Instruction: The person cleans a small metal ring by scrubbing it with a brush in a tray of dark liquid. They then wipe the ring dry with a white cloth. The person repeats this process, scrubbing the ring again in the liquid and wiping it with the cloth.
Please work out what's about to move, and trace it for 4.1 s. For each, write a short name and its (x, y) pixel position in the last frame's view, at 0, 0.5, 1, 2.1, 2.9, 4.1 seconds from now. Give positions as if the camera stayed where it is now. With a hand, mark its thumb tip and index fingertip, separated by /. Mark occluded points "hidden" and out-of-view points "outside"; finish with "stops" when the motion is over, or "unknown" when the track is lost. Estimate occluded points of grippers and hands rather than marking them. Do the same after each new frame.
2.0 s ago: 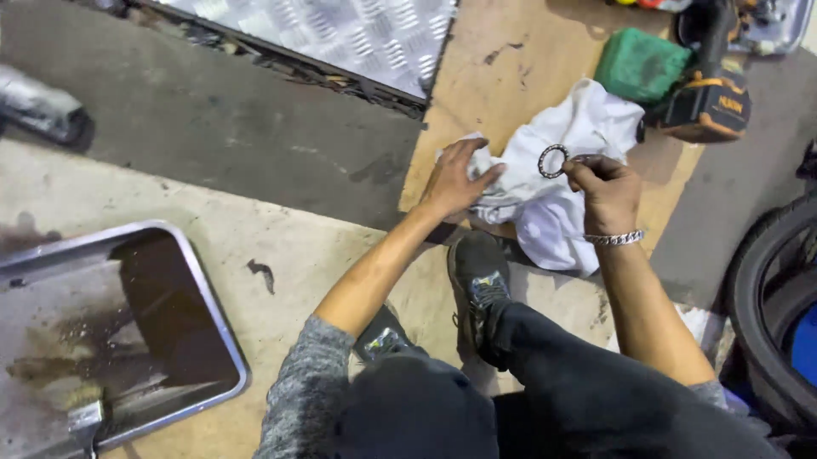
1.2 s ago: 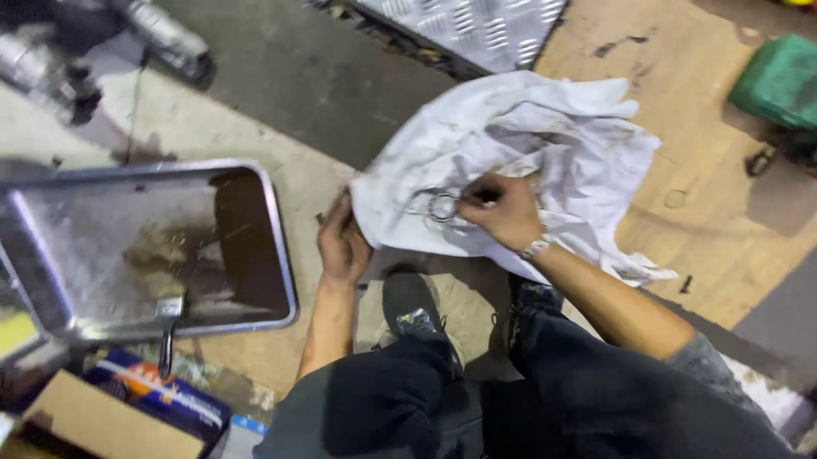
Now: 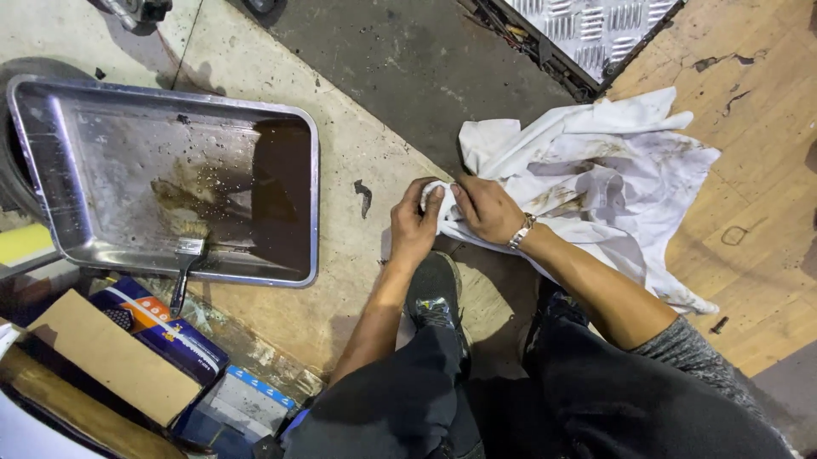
left hand: (438, 189)/(441, 183) (453, 177)/(455, 183) (461, 196)/(455, 191) (458, 196)/(457, 194) (441, 199)/(449, 184) (409, 191)/(425, 184)
right hand: (455, 190)/(458, 196) (467, 207)/(467, 207) (465, 186)/(472, 173) (461, 211)/(467, 197) (478, 212)/(482, 205) (492, 205)/(481, 180)

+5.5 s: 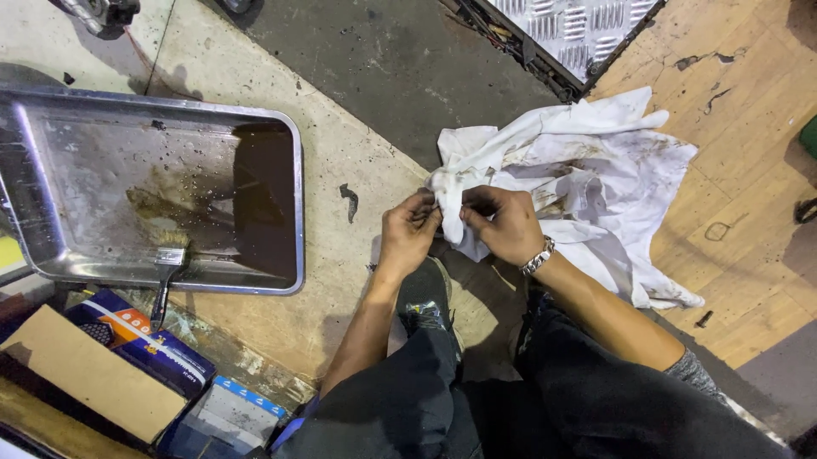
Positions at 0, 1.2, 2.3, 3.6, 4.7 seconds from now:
stained white cloth: (574, 185) (593, 191) (597, 194) (757, 199) (814, 157)
left hand: (442, 211)/(440, 204) (454, 210)/(458, 208) (471, 199)/(460, 184) (736, 12)/outside outside
right hand: (463, 210)/(463, 198) (486, 193)/(488, 182) (477, 214)/(488, 196) (797, 227)/(789, 218) outside

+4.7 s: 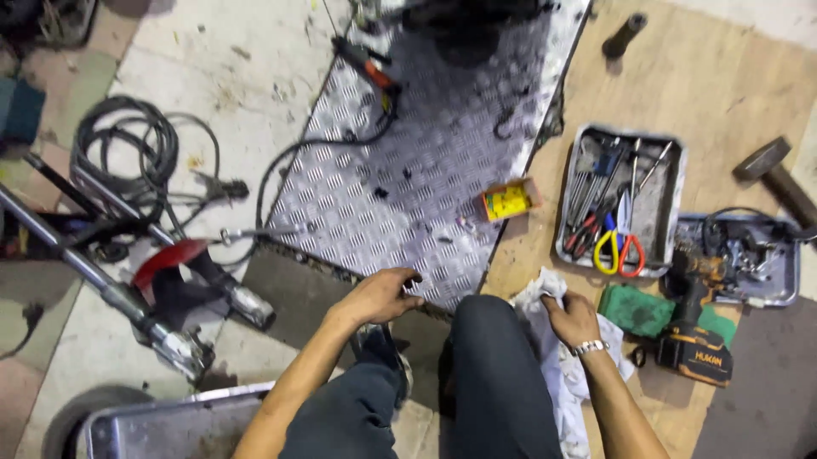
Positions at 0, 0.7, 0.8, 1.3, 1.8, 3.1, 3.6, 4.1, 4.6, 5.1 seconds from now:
small metal ball-bearing ring: hidden hidden hidden hidden outside outside (391, 101) (260, 449) outside outside
stained white cloth: (567, 357) outside outside hidden hidden hidden hidden outside outside outside
left hand: (421, 302)/(417, 282) (330, 264)/(348, 251) (310, 183)/(337, 180) outside unknown
right hand: (546, 298)/(555, 305) (713, 254)/(696, 239) (748, 183)/(719, 175) outside outside outside (442, 97)/(437, 89) (263, 456)/(272, 447) (211, 440)/(222, 433) (276, 457)/(251, 454)

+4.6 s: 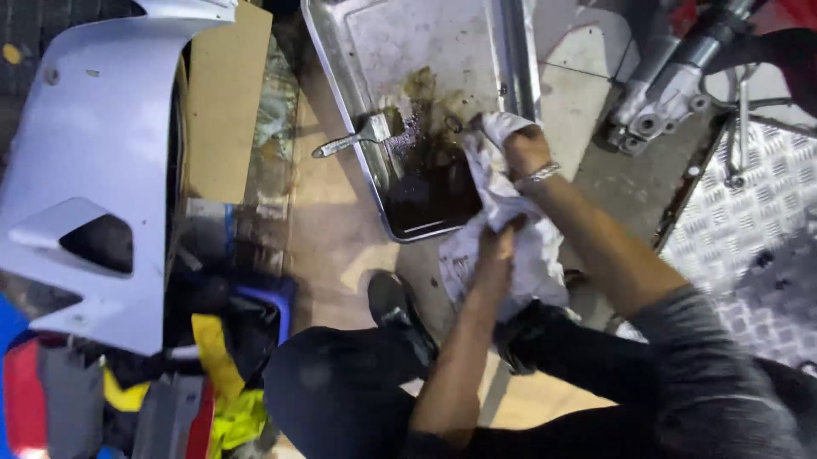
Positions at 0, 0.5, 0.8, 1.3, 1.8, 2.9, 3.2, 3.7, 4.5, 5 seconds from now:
small metal ball-bearing ring: (454, 124) (439, 139) (439, 139) (439, 139) (439, 139) (439, 139) (439, 139) (439, 139) hidden hidden
stained white cloth: (503, 223) (570, 275) (577, 269) (565, 260) (558, 261) stops
dark-handled paintbrush: (364, 134) (364, 134) (364, 134) (364, 134) (361, 139) (387, 217) (402, 221) (400, 205) (390, 201) (402, 168)
left hand: (523, 219)/(516, 221) (660, 365)/(655, 359) (580, 259)/(581, 260) (359, 207)/(360, 202) (328, 154)/(326, 160) (378, 227)/(375, 221) (404, 230)/(401, 223) (400, 225)/(399, 218) (378, 211)/(379, 210) (398, 179)/(399, 175)
right hand: (498, 134)/(490, 131) (602, 317)/(562, 252) (642, 303)/(644, 303) (522, 268)/(511, 265) (468, 155)/(447, 135) (455, 173)/(454, 162) (462, 180)/(462, 170) (476, 193)/(478, 182) (474, 197)/(474, 187) (482, 197)/(481, 183)

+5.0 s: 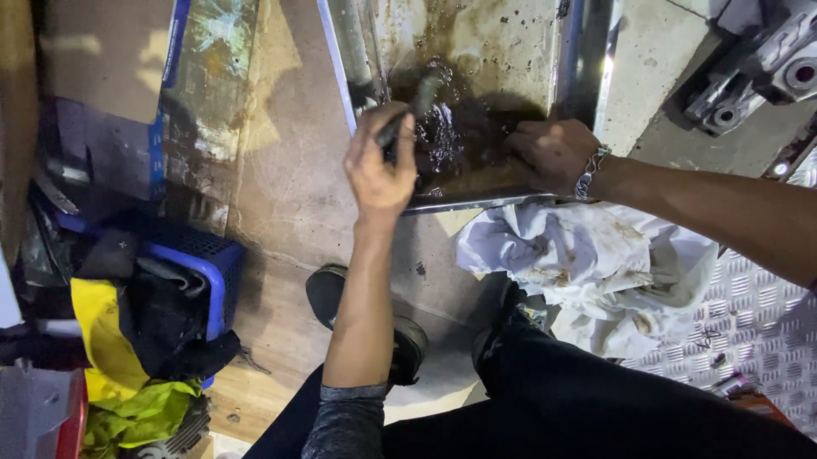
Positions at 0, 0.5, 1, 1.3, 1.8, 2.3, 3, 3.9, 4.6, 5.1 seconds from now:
dark-handled paintbrush: (411, 108) (360, 105) (348, 123) (359, 124) (407, 147) outside outside outside outside outside
left hand: (403, 121)/(406, 114) (351, 128)/(345, 120) (345, 142)/(340, 132) (354, 143)/(349, 135) (394, 149)/(390, 145) outside outside outside outside outside
right hand: (512, 168)/(513, 150) (445, 100)/(460, 80) (450, 80)/(482, 78) (500, 18)/outside (531, 92)/(543, 75) (505, 62)/(489, 5) (500, 83)/(486, 15) (506, 79)/(490, 7) (497, 94)/(503, 13) (520, 92)/(503, 16)

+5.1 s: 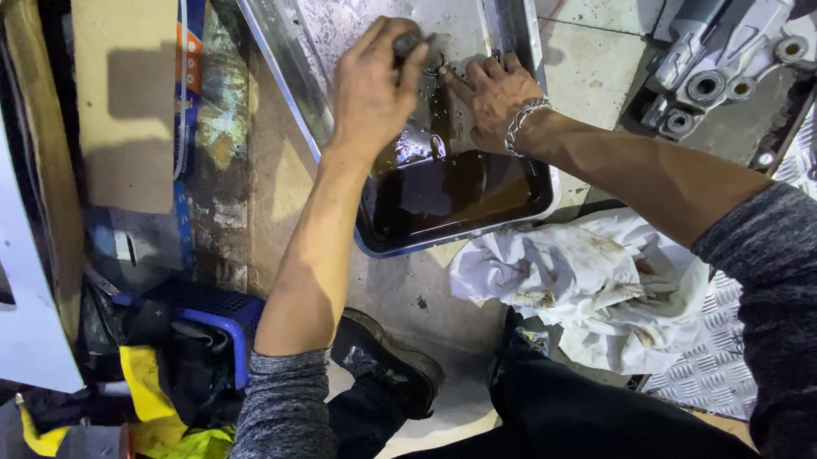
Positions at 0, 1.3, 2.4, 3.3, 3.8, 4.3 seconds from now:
dark-handled paintbrush: (416, 48) (382, 101) (428, 40) (413, 67) (419, 71) (427, 68)
left hand: (423, 48)/(418, 38) (356, 100)/(357, 97) (437, 30)/(430, 27) (411, 64)/(403, 54) (411, 69)/(404, 57) (429, 61)/(429, 47)
right hand: (470, 132)/(442, 73) (490, 131)/(441, 68) (490, 133)/(447, 70) (502, 136)/(445, 69) (484, 136)/(444, 66) (481, 139)/(445, 70)

